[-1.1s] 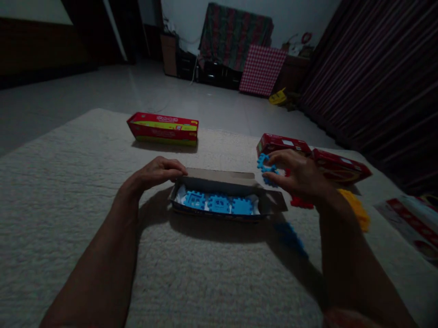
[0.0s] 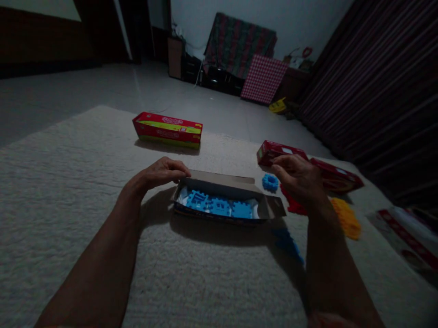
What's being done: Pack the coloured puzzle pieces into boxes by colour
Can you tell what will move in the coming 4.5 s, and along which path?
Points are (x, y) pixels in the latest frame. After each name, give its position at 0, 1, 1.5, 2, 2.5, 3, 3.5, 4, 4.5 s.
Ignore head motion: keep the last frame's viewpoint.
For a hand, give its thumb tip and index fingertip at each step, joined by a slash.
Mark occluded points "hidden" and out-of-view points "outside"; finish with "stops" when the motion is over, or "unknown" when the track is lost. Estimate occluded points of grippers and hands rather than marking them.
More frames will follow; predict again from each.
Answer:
blue square puzzle piece: (270, 181) (270, 183) (240, 189) (227, 200) (223, 205) stops
blue square puzzle piece: hidden hidden (273, 181) (273, 181) (273, 181) (268, 182) (267, 184) (266, 182) (250, 204)
right hand: (275, 167)/(274, 167) (272, 189)/(266, 179) (241, 199)/(237, 187) (226, 209)/(221, 197) (277, 171)/(274, 168) (269, 188)/(263, 177) (269, 188)/(261, 179) (260, 186)/(257, 172) (253, 211)/(246, 197)

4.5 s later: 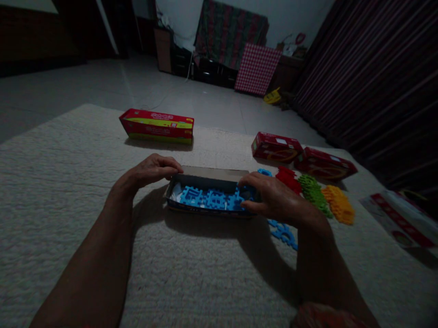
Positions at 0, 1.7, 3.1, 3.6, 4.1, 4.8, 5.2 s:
blue square puzzle piece: (265, 173) (265, 175) (192, 196) stops
blue square puzzle piece: hidden hidden (266, 175) (268, 173) (269, 171) (219, 193) (217, 199)
right hand: (246, 203)/(239, 190) (268, 178)/(261, 169) (269, 176)/(262, 169) unknown

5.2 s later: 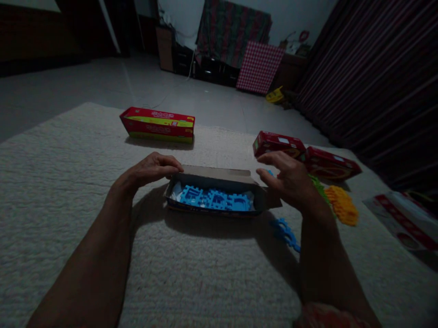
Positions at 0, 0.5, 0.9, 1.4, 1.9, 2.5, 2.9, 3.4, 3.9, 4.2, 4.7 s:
blue square puzzle piece: (270, 174) (265, 176) (264, 176) (236, 171) (187, 191) (192, 194) (192, 194) (192, 194) hidden hidden hidden
blue triangular puzzle piece: (286, 232) (286, 232) (286, 232) (286, 232) (286, 232) (286, 232) (288, 233) (294, 230) (201, 196) (189, 193) (191, 195)

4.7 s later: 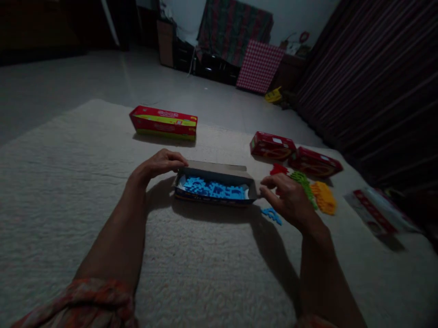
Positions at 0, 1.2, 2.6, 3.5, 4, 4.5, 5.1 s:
blue triangular puzzle piece: (272, 215) (231, 187) (232, 191) hidden hidden hidden hidden
right hand: (262, 188)/(261, 187) (230, 192)/(223, 183) (268, 179)/(263, 178) (255, 184)/(257, 172) (252, 184)/(258, 165) (254, 182)/(259, 165) (259, 187)/(257, 184)

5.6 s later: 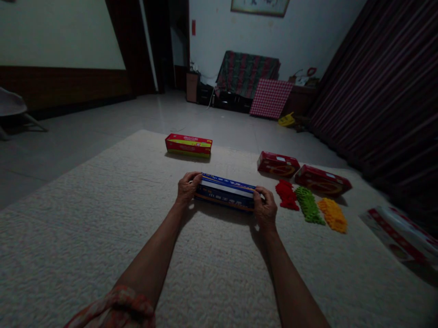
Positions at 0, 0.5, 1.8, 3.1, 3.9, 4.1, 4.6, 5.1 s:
long blue cardboard box: (227, 192) (226, 192) (227, 194) (226, 194) (233, 163) (232, 159) stops
left hand: (201, 176)/(201, 175) (202, 173)/(201, 174) (198, 184)/(199, 180) (197, 185)/(197, 186) (201, 168)/(203, 169) (200, 169)/(202, 169) (204, 172)/(206, 172) (206, 174)/(206, 174)
right hand: (256, 193)/(255, 191) (255, 193)/(254, 192) (256, 197)/(256, 193) (248, 201)/(249, 199) (243, 167)/(242, 162) (240, 162)/(238, 157) (237, 159)/(235, 152) (268, 163)/(265, 151)

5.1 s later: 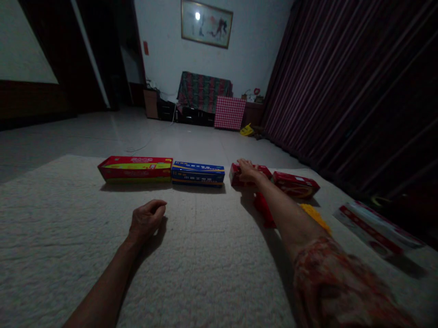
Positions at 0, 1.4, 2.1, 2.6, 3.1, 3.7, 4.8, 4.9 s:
dark red cardboard box: (250, 175) (230, 239) (230, 289) (228, 297) (226, 290) (232, 294) (225, 272) (228, 287)
left hand: (164, 207)/(166, 206) (170, 220)/(171, 214) (187, 282)/(190, 262) (191, 293)/(196, 267) (186, 286)/(203, 256) (191, 287)/(209, 259) (191, 214)/(188, 197) (190, 218)/(185, 196)
right hand: (241, 176)/(235, 162) (209, 252)/(202, 215) (257, 278)/(247, 259) (254, 286)/(246, 266) (253, 276)/(244, 262) (255, 266)/(243, 255) (287, 243)/(276, 225) (275, 248)/(260, 233)

